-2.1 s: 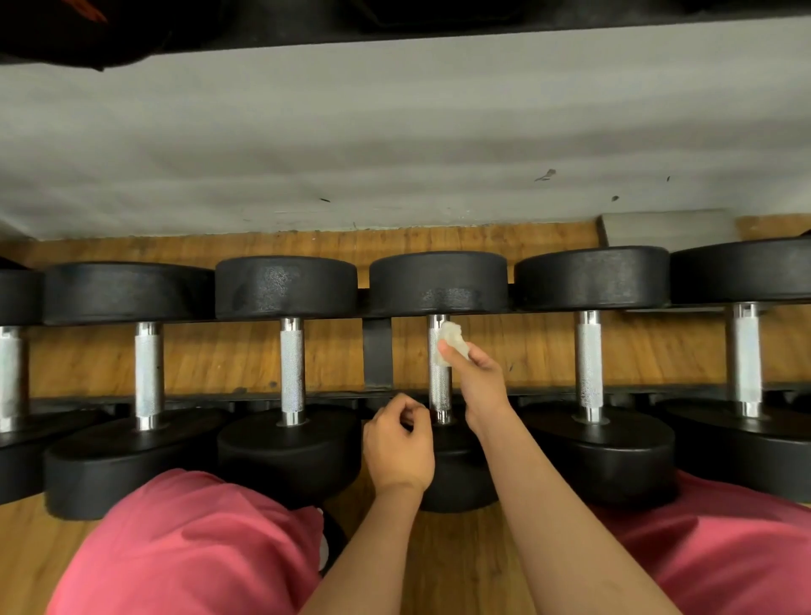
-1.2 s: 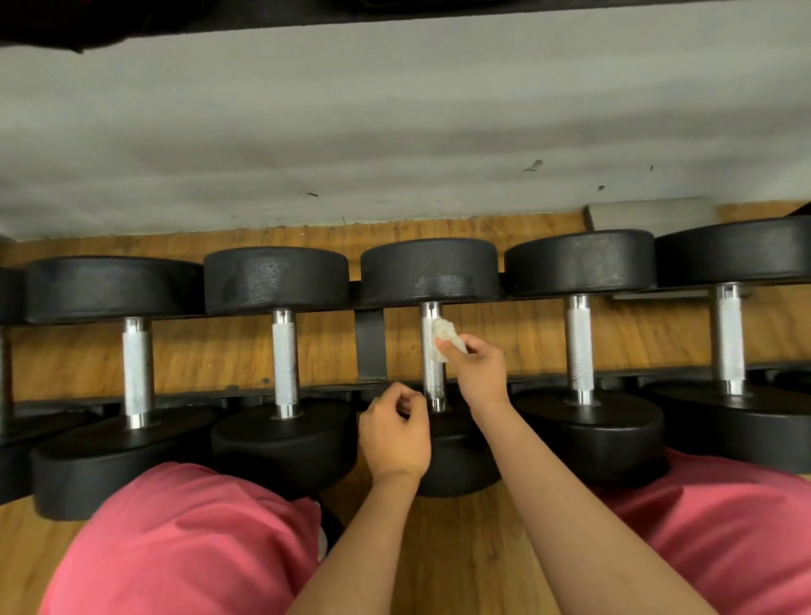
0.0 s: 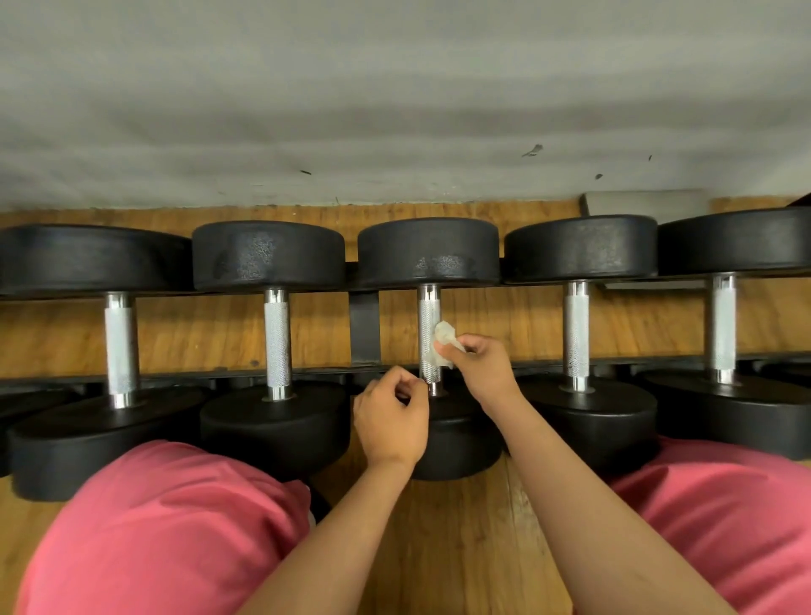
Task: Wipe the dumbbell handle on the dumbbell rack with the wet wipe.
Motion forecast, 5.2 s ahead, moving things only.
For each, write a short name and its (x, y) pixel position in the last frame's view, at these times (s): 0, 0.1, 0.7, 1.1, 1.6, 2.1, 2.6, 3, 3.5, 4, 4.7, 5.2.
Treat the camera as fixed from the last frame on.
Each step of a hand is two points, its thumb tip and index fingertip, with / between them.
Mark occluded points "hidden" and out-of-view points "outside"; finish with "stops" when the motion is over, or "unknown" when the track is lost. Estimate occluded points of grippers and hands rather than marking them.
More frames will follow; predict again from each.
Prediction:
white wet wipe: (445, 337) (439, 344) (442, 365) (443, 375) (444, 374) (444, 312) (446, 355) (444, 382) (444, 377) (442, 380) (456, 379) (418, 373)
left hand: (417, 379)/(423, 392) (418, 379)/(424, 391) (417, 378)/(423, 392) (430, 378)/(426, 392) (402, 383)/(413, 390) (405, 386)/(414, 393) (411, 377)/(418, 387) (438, 358)/(443, 343) (420, 367)/(418, 358) (429, 385)/(419, 379) (408, 359)/(410, 347) (409, 354)/(411, 352)
right hand: (434, 342)/(444, 364) (426, 347)/(444, 372) (428, 373)/(463, 386) (436, 386)/(463, 392) (436, 385)/(467, 391) (432, 310)/(434, 314) (435, 357)/(438, 350) (439, 382)/(433, 363) (477, 375)/(471, 364) (472, 380)/(478, 349) (501, 371)/(515, 360) (516, 361)/(499, 356)

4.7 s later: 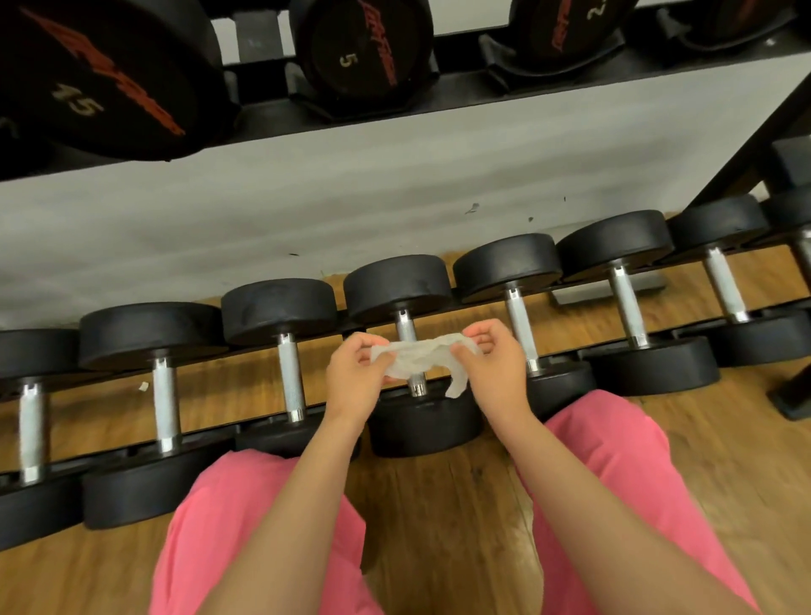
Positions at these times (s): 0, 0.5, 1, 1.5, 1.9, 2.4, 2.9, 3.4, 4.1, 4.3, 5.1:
white wet wipe: (426, 356) (402, 367) (402, 383) (399, 384) (417, 382) (419, 379) (415, 379) (418, 379) (420, 377) (414, 377) (411, 367)
left hand: (390, 350)/(390, 341) (393, 354)/(394, 352) (408, 385)/(402, 386) (401, 383)/(398, 381) (417, 391)/(408, 378) (423, 389)/(417, 380) (415, 388)/(409, 382) (414, 384)/(404, 376) (418, 378)/(411, 369) (405, 374)/(400, 369) (403, 359)/(403, 359)
right hand: (455, 344)/(461, 333) (470, 344)/(457, 342) (444, 376)/(440, 384) stops

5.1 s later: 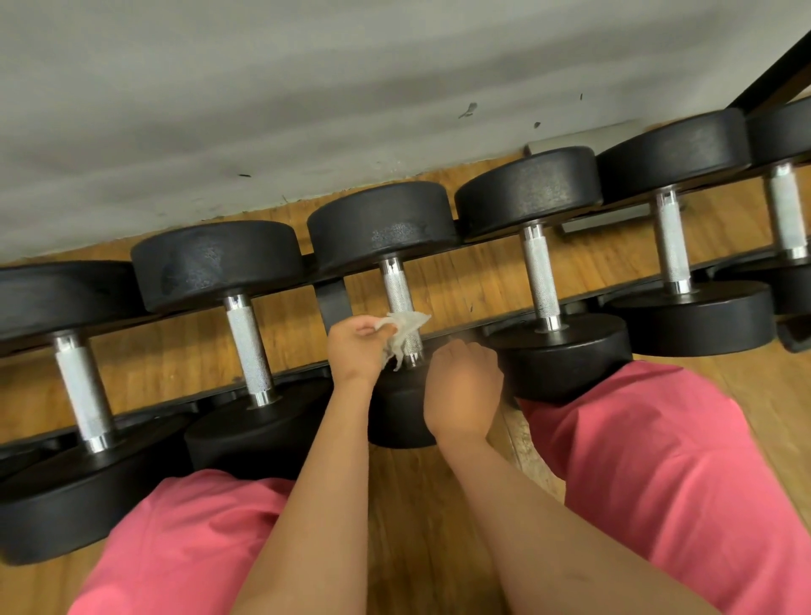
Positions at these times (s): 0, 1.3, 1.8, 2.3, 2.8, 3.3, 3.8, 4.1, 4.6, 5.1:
white wet wipe: (404, 334) (405, 319) (396, 297) (389, 306) (377, 274) (393, 272) (376, 272) (394, 282) (400, 303) (408, 347)
left hand: (393, 322)/(393, 325) (407, 296)/(389, 289) (403, 287)/(385, 280) (386, 275)/(385, 277) (384, 264)/(388, 267) (398, 267)/(399, 268) (390, 268)/(385, 267) (403, 274)/(387, 274) (411, 295)/(394, 296) (422, 348)/(402, 349)

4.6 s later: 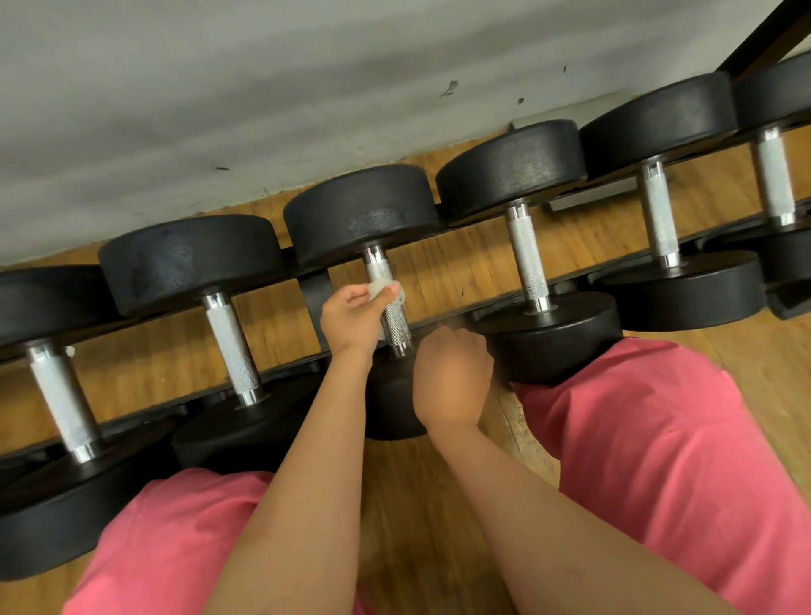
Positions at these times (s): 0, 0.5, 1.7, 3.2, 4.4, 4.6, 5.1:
white wet wipe: (385, 293) (395, 337) (538, 350) (581, 326) (593, 183) (573, 214) (522, 218)
left hand: (396, 284)/(379, 286) (410, 337)/(390, 339) (493, 374)/(496, 342) (449, 330)/(438, 346) (458, 294)/(458, 318) (555, 282)/(547, 294) (557, 285)/(553, 303)
right hand: (437, 339)/(422, 347) (436, 339)/(423, 346) (548, 355)/(556, 341) (591, 337)/(575, 328) (599, 181)/(590, 176) (583, 206)/(575, 203) (526, 213)/(524, 213)

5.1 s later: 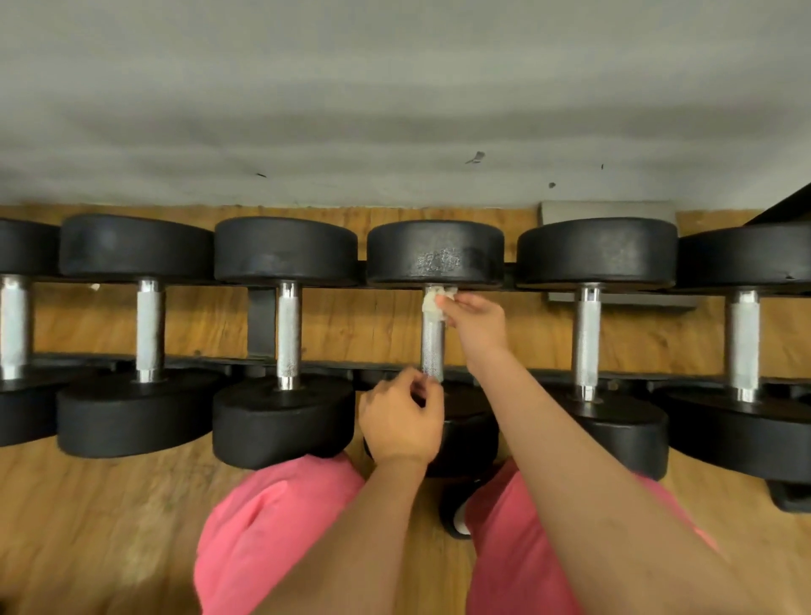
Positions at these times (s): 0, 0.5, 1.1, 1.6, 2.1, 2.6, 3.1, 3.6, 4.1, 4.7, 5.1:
white wet wipe: (437, 301) (442, 301) (452, 302) (444, 300) (430, 301) (437, 301) (431, 302) (433, 307) (434, 311) (434, 316) (449, 320)
left hand: (428, 376)/(430, 393) (429, 377)/(431, 393) (428, 377)/(430, 396) (426, 376)/(429, 396) (427, 375)/(429, 397) (427, 376)/(428, 395) (427, 376)/(429, 394) (426, 376)/(429, 394) (428, 374)/(430, 395) (428, 373)/(430, 394) (403, 369)/(409, 382)
right hand: (438, 297)/(445, 296) (442, 296)/(448, 296) (442, 299)/(452, 297) (430, 300)/(442, 297) (426, 290)/(433, 293) (436, 295)/(442, 295) (436, 296)/(443, 298) (435, 306)/(444, 303) (432, 311)/(438, 316) (435, 314)/(444, 317) (444, 319)/(445, 332)

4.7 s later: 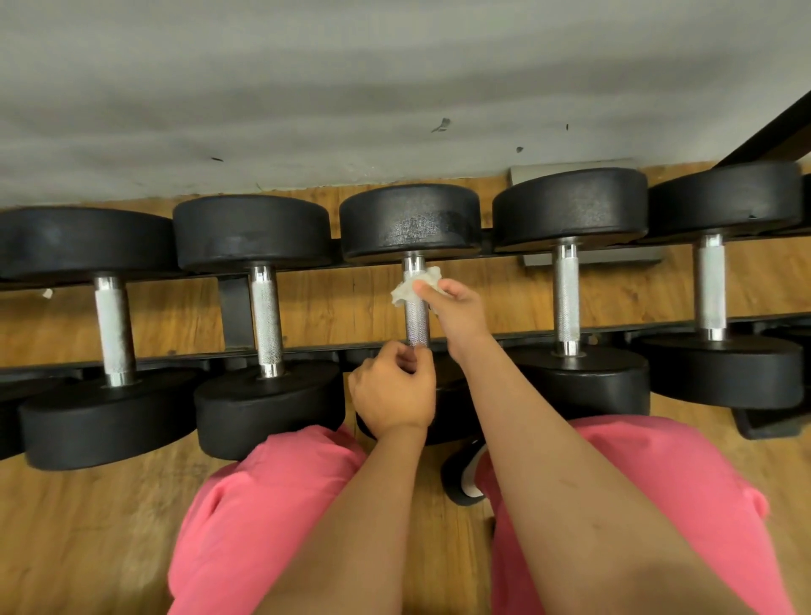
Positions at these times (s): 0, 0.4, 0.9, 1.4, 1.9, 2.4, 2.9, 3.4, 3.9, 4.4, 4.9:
white wet wipe: (416, 287) (431, 289) (420, 303) (432, 301) (419, 316) (424, 318) (429, 328) (427, 345) (429, 345) (434, 318) (419, 274)
left hand: (415, 343)/(419, 364) (390, 342)/(397, 355) (393, 339)/(396, 358) (395, 338)/(398, 361) (395, 335)/(398, 362) (397, 334)/(400, 361) (393, 341)/(400, 359) (383, 353)/(370, 356) (399, 352)/(383, 357) (398, 345)/(391, 360) (398, 347)/(393, 363)
right hand: (416, 284)/(425, 287) (426, 288)/(428, 301) (419, 305)/(424, 314) (420, 306)/(430, 322) (410, 314)/(424, 327) (415, 324)/(424, 327) (421, 329)/(432, 327) (419, 346)/(437, 337) (426, 365)/(437, 358) (425, 320)/(437, 308) (414, 266)/(430, 264)

